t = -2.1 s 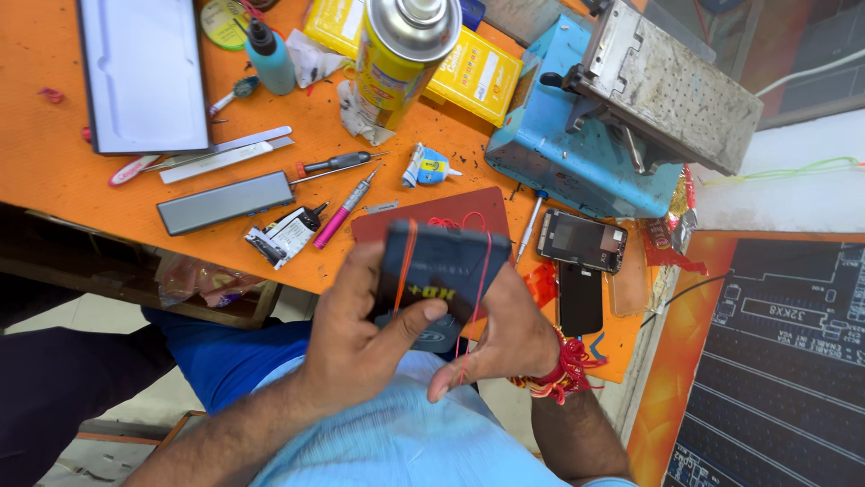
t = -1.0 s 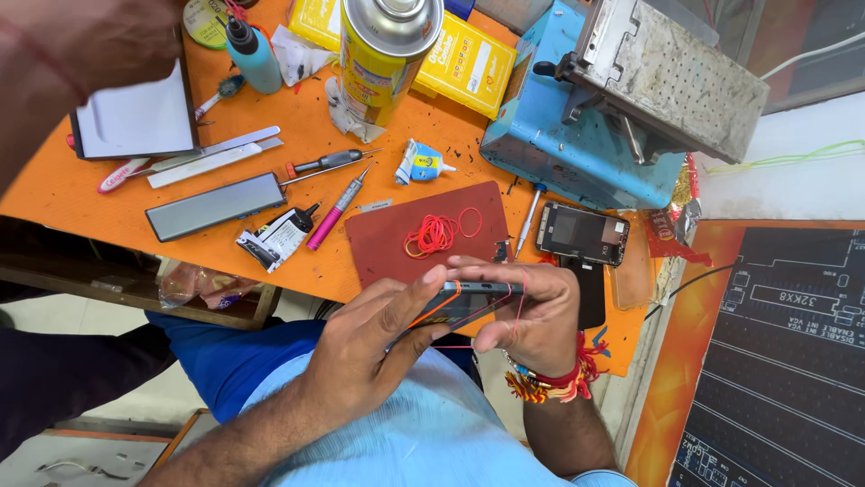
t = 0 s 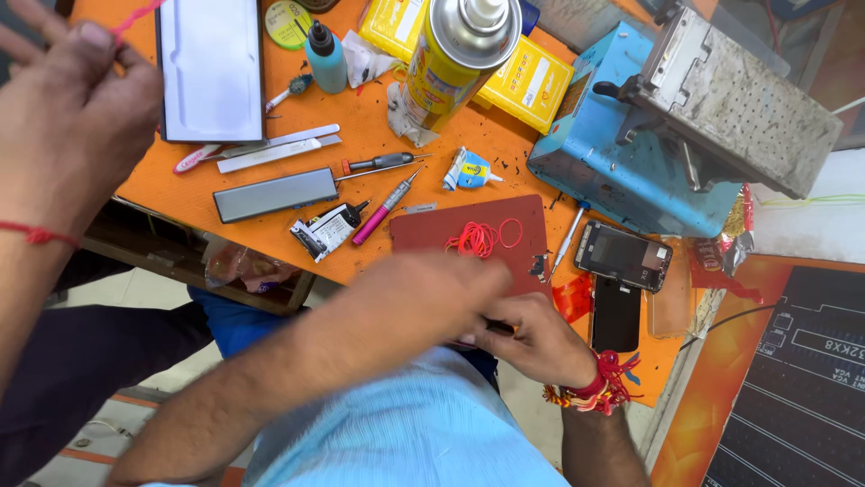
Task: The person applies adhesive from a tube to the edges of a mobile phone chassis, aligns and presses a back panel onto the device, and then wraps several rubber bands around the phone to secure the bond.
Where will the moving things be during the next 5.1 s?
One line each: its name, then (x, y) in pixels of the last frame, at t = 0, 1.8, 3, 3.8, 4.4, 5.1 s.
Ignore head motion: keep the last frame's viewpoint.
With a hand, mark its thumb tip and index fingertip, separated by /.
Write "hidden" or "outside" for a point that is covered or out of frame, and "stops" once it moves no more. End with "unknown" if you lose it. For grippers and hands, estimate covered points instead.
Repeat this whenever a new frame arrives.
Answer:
black smartphone: (495, 327) (548, 277) (595, 295) (550, 319) (530, 314) (520, 310)
stained white tissue: (406, 119) hidden (559, 241) (500, 283) (495, 276) (491, 277)
pink rubber band: hidden (543, 271) (603, 290) (563, 322) (553, 323) (545, 316)
left hand: (472, 315)/(472, 282) outside (540, 265)/(551, 237) (483, 309)/(505, 270) (493, 326)/(513, 281) (467, 322)/(497, 291)
right hand: (474, 340)/(472, 327) (537, 299)/(542, 269) (565, 310)/(592, 269) (515, 335)/(537, 301) (499, 322)/(510, 289) (497, 322)/(513, 290)

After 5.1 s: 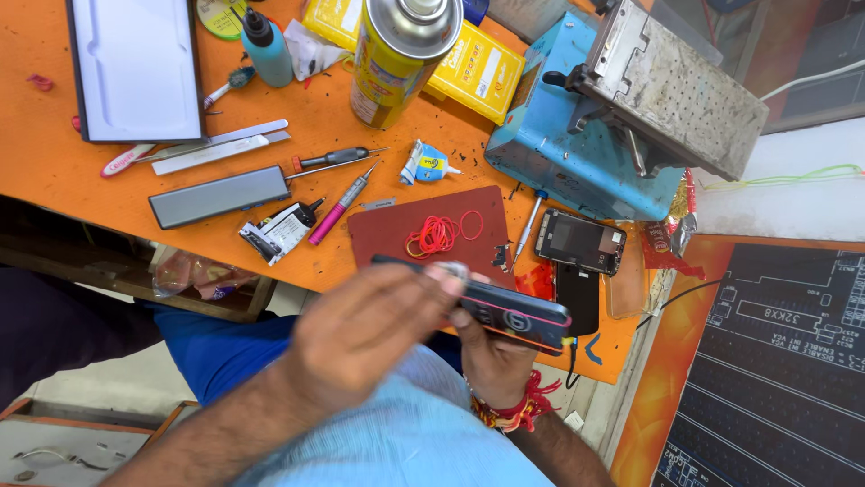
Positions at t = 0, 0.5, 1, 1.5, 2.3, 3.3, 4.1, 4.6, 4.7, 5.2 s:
black smartphone: (487, 303) (486, 322) (447, 235) (504, 296) (438, 296) (491, 323) (430, 292) (372, 265) (380, 265) (417, 294)
stained white tissue: (453, 272) (500, 280) (356, 192) (412, 275) (510, 320) (506, 271) (323, 121) stops
pink rubber band: (511, 307) (474, 286) (430, 261) (524, 329) hidden (504, 340) (440, 312) (383, 256) (391, 256) (413, 272)
pink rubber band: (470, 225) (470, 225) (470, 225) (470, 225) (470, 225) (470, 225) (470, 225) (462, 223) (462, 225) (446, 298)
left hand: (429, 320)/(455, 287) (453, 320)/(484, 280) (368, 199)/(360, 175) (389, 293)/(395, 273) (467, 359)/(492, 322) (459, 324)/(490, 282) (411, 342)/(406, 257) (387, 312)/(369, 248) (396, 312)/(382, 253) (415, 317)/(439, 287)
right hand: (464, 317)/(478, 284) (428, 329)/(433, 282) (517, 283)/(482, 242) (482, 309)/(502, 276) (428, 319)/(431, 278) (440, 327)/(451, 290) (421, 328)/(416, 294) (463, 241)/(466, 234) (464, 242)/(468, 235) (463, 297)/(465, 297)

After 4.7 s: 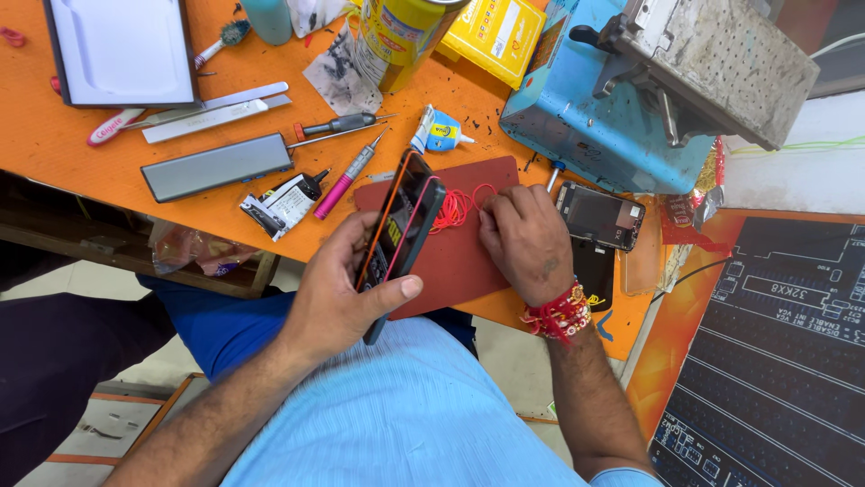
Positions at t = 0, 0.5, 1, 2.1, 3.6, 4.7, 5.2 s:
black smartphone: (399, 237) (439, 268) (456, 263) (464, 358) (458, 283) (356, 264) (363, 268)
pink rubber band: (411, 227) (437, 245) (470, 268) hidden hidden (362, 257) (371, 257)
pink rubber band: (484, 198) (465, 275) (521, 314) (481, 268) hidden hidden hidden
left hand: (417, 286)/(400, 224) (439, 291)/(460, 262) (459, 313)/(462, 234) (422, 331)/(443, 312) (402, 285)/(418, 256) (357, 272)/(379, 230) (371, 267)/(385, 234)
right hand: (484, 216)/(490, 208) (483, 273)/(484, 273) (509, 313)/(525, 281) (474, 222)/(466, 158) (432, 315)/(431, 259) (458, 234)/(470, 223) (466, 230)/(478, 225)

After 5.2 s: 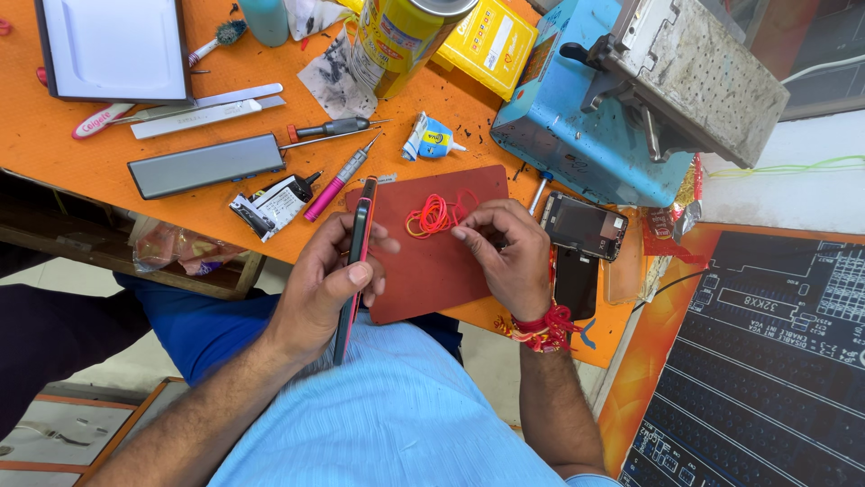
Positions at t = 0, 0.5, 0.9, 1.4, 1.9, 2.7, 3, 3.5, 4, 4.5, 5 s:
black smartphone: (354, 268) (394, 293) (391, 293) (392, 251) (393, 304) (390, 287) (392, 230) (421, 281) (381, 244) (393, 291) (373, 264)
pink rubber band: (362, 257) hidden hidden hidden hidden hidden (373, 248) (385, 251) (394, 254) (393, 267) hidden
pink rubber band: (462, 216) (445, 283) (467, 296) (428, 298) (476, 262) (464, 262) (435, 274) (430, 281) (362, 239) (355, 270) (347, 304)
left hand: (363, 267)/(376, 234) (410, 292)/(447, 251) (395, 262)/(442, 239) (411, 310)/(407, 226) (415, 317)/(449, 280) (413, 319)/(438, 295) (448, 274)/(393, 161) (424, 301)/(433, 258) (314, 181)/(291, 162) (408, 344)/(402, 251) (392, 302)/(397, 231)
right hand: (456, 233)/(469, 228) (471, 280)/(482, 282) (473, 328)/(468, 295) (461, 380)/(439, 312) (457, 269)/(441, 178) (453, 234)/(440, 199) (549, 425)/(534, 403) (451, 317)/(430, 260) (415, 289)/(402, 266) (449, 267)/(418, 269) (478, 216)/(485, 210)

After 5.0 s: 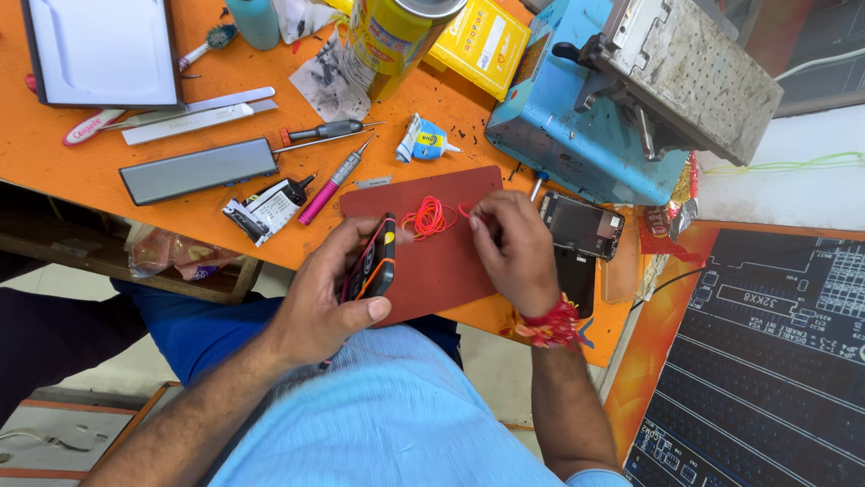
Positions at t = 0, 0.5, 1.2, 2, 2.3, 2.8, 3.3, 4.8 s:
black smartphone: (368, 268) (362, 292) (418, 284) (339, 225) (376, 220) (380, 236) (409, 278) (370, 249)
pink rubber band: hidden hidden hidden (314, 211) (330, 214) (359, 220) hidden (358, 235)
pink rubber band: (342, 308) (334, 346) hidden hidden hidden hidden hidden (344, 328)
pink rubber band: (466, 211) (498, 282) (435, 308) (411, 303) (436, 266) (417, 275) hidden (390, 196)
left hand: (387, 305)/(392, 234) (373, 274)/(421, 250) (421, 349)/(426, 254) (381, 274)/(340, 183) (403, 244)/(347, 157) (430, 287)/(384, 187) (399, 289)/(421, 257) (388, 287)/(369, 220)
right hand: (473, 218)/(480, 212) (689, 302)/(611, 292) (425, 358)/(420, 288) (487, 404)/(506, 404) (555, 372)/(524, 204) (493, 411)/(482, 425) (420, 301)/(422, 265) (455, 223)/(457, 217)

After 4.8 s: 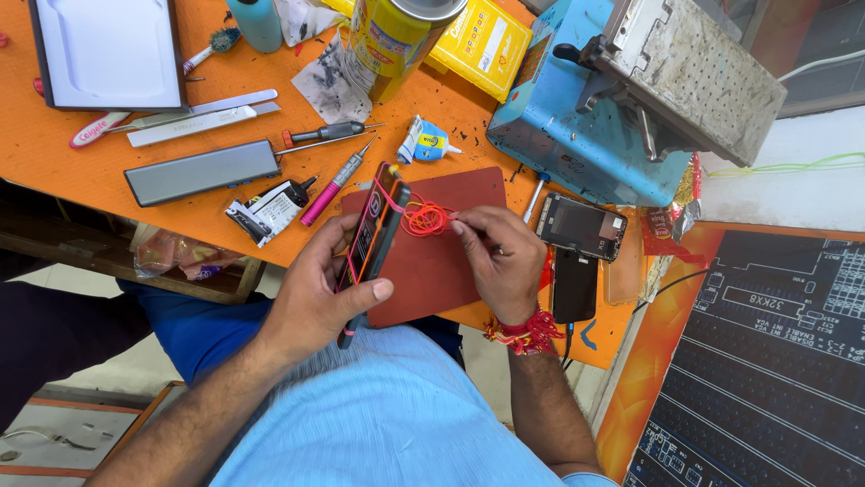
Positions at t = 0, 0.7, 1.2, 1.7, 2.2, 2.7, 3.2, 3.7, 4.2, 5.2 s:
black smartphone: (372, 250) (385, 253) (445, 312) (468, 346) (388, 229) (335, 193) (433, 308) (440, 302) (430, 242) (419, 233)
pink rubber band: (359, 237) (411, 267) (458, 295) (406, 261) (347, 223) (304, 196) (347, 205) (393, 215) (444, 225) (398, 217)
pink rubber band: (346, 329) (349, 329) (394, 328) (369, 293) (340, 255) (306, 235) (324, 243) (343, 251) (364, 261) (385, 275)
pink rubber band: (391, 198) (416, 187) (495, 312) (519, 356) (422, 208) (362, 163) (479, 319) (486, 305) (487, 235) (452, 202)
pink rubber band: (449, 218) (491, 276) (567, 341) (479, 291) (456, 297) (426, 302) (448, 277) (442, 308) (437, 249) (425, 233)
left hand: (390, 289)/(371, 221) (385, 271)/(423, 238) (412, 357)/(440, 249) (427, 364)/(472, 337) (389, 278)/(319, 160) (380, 267)/(314, 163) (395, 309)/(432, 315) (399, 316)/(427, 311) (412, 261)/(365, 190) (444, 307)/(397, 174)
right hand: (456, 225)/(458, 219) (634, 294)/(610, 312) (485, 401)/(564, 305) (448, 329)/(444, 266) (523, 303)/(469, 213) (492, 416)/(481, 423) (418, 290)/(388, 242) (433, 295)/(418, 261) (579, 331)/(536, 234) (458, 283)/(472, 265)

